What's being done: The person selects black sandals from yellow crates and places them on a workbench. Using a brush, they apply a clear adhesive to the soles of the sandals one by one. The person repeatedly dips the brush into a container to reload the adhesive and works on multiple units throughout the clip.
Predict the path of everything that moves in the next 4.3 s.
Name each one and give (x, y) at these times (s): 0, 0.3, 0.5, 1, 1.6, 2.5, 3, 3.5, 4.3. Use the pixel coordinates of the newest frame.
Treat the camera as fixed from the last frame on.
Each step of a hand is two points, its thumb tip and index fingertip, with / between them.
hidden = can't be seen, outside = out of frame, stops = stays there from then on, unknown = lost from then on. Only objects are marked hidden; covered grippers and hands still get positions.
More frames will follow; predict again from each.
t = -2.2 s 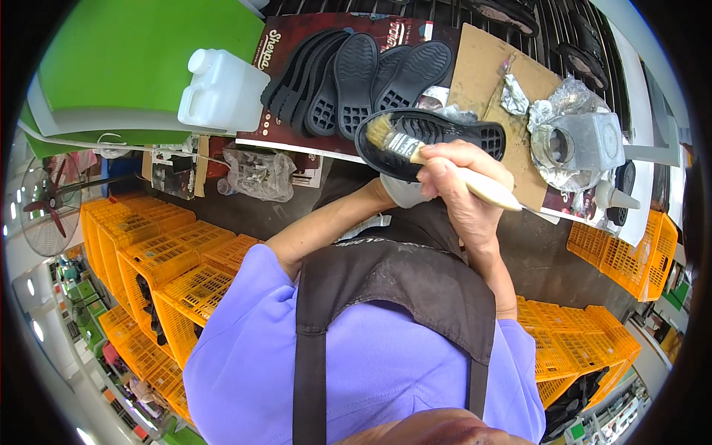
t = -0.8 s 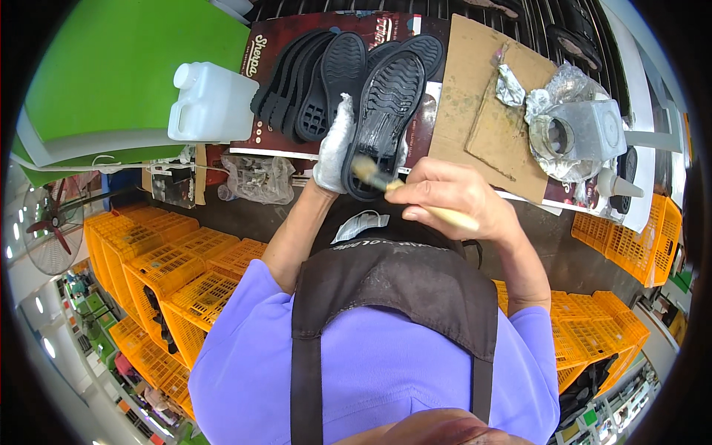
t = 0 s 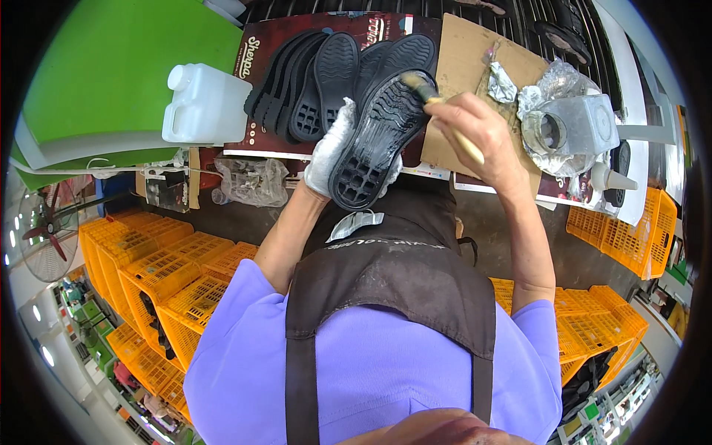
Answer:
wooden-handled brush: (443, 117) (439, 141) (460, 104) (416, 143) (413, 122) (409, 174) (455, 108) (446, 139) (458, 136)
black rubber sandal sole: (382, 139) (381, 131) (383, 132) (381, 127) (373, 125) (383, 137) (391, 141) (380, 112) (345, 146)
left hand: (346, 104)/(400, 123) (351, 110)/(394, 125) (351, 107)/(397, 120) (353, 108)/(396, 114) (337, 104)/(385, 107) (350, 96)/(399, 106) (367, 114)/(404, 122) (370, 108)/(386, 97) (375, 151)/(367, 105)
right hand: (442, 129)/(435, 111) (432, 132)/(426, 127) (443, 113)/(441, 102) (407, 137)/(406, 148) (414, 140)/(400, 124) (425, 191)/(403, 181) (443, 108)/(443, 100) (427, 130)/(426, 140) (438, 126)/(439, 134)

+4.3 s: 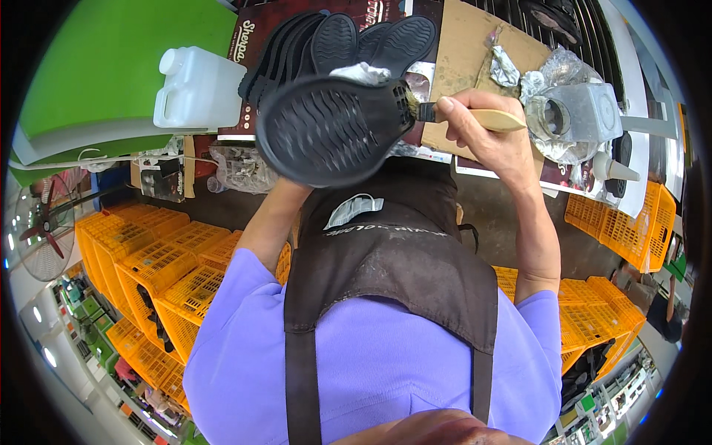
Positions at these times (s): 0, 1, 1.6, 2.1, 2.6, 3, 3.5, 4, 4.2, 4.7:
wooden-handled brush: (463, 116) (514, 127) (474, 135) (473, 100) (519, 129) (580, 159) (574, 181) (568, 154) (562, 81) hidden
black rubber sandal sole: (345, 125) (348, 61) (390, 86) (397, 96) (412, 102) (472, 82) hidden hidden hidden hidden
left hand: (376, 130)/(368, 83) (377, 89)/(380, 59) (345, 63)/(404, 64) (342, 67)/(413, 84) (379, 84)/(419, 90) (434, 46)/(492, 73) unknown
right hand: (443, 105)/(444, 114) (554, 106)/(524, 120) (487, 136)/(466, 128) (456, 106)/(451, 90) (524, 136)/(512, 123) (593, 167)/(583, 156) (586, 183)/(577, 172) (564, 137)/(563, 99) (524, 95)/(549, 57) (484, 266)/(486, 244)

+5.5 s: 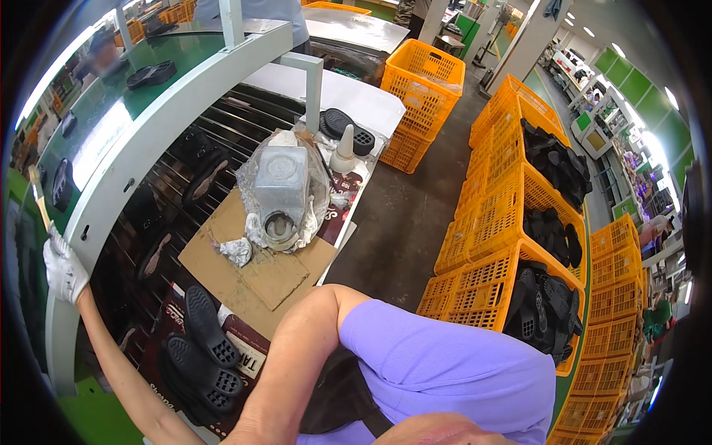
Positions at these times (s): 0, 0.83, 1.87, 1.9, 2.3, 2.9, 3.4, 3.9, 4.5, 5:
wooden-handled brush: (43, 209) (46, 208) (44, 208) (45, 207) (44, 206) (45, 207) (46, 204) (51, 251) (233, 318) (284, 228)
left hand: (56, 227)/(53, 240) (58, 229)/(54, 238) (58, 231)/(52, 239) (58, 231)/(52, 238) (57, 232)/(51, 238) (57, 232)/(50, 237) (59, 232)/(51, 237) (65, 276)/(80, 271) (252, 335)/(268, 337) (226, 325)/(195, 333)

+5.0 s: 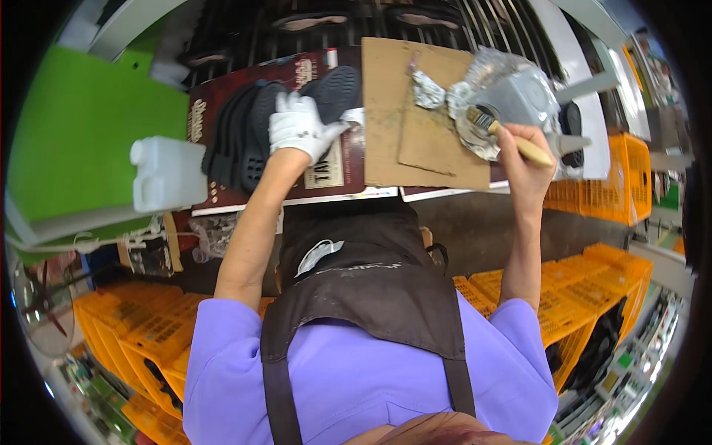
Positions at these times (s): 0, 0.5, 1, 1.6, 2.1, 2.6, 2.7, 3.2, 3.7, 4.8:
wooden-handled brush: (510, 136) (496, 125) (511, 141) (509, 143) (523, 149) (448, 162) (435, 164) (458, 152) (460, 152) (421, 148)
black rubber sandal sole: (329, 100) (328, 102) (361, 113) (381, 123) (370, 113) (383, 133) (384, 136) (375, 136) (376, 137) (400, 170)
left hand: (345, 128)/(306, 103) (323, 103)/(309, 109) (323, 103)/(371, 106) (376, 135)/(395, 110) (418, 147)/(398, 95) (429, 161)/(404, 100) (424, 159)/(401, 105) (426, 159)/(414, 111) (427, 156)/(416, 107) (422, 211)/(423, 186)
right hand: (500, 133)/(503, 131) (487, 123)/(495, 124) (501, 132)/(504, 142) (502, 148)/(501, 141) (532, 145)/(527, 147) (437, 165)/(453, 156) (421, 167)/(437, 157) (456, 148)/(462, 144) (458, 146)/(463, 141) (411, 152)/(414, 141)

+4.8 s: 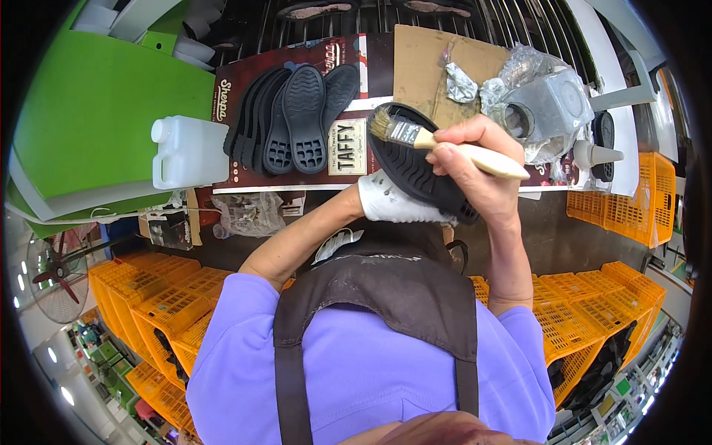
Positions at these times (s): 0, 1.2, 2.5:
wooden-handled brush: (447, 146) (437, 157) (420, 194)
black rubber sandal sole: (425, 165) (389, 146) (399, 182)
left hand: (444, 210)/(448, 184) (350, 130)/(396, 134) (392, 175)/(419, 170)
right hand: (436, 149)/(441, 138) (430, 157)/(429, 151) (436, 207)/(426, 188)

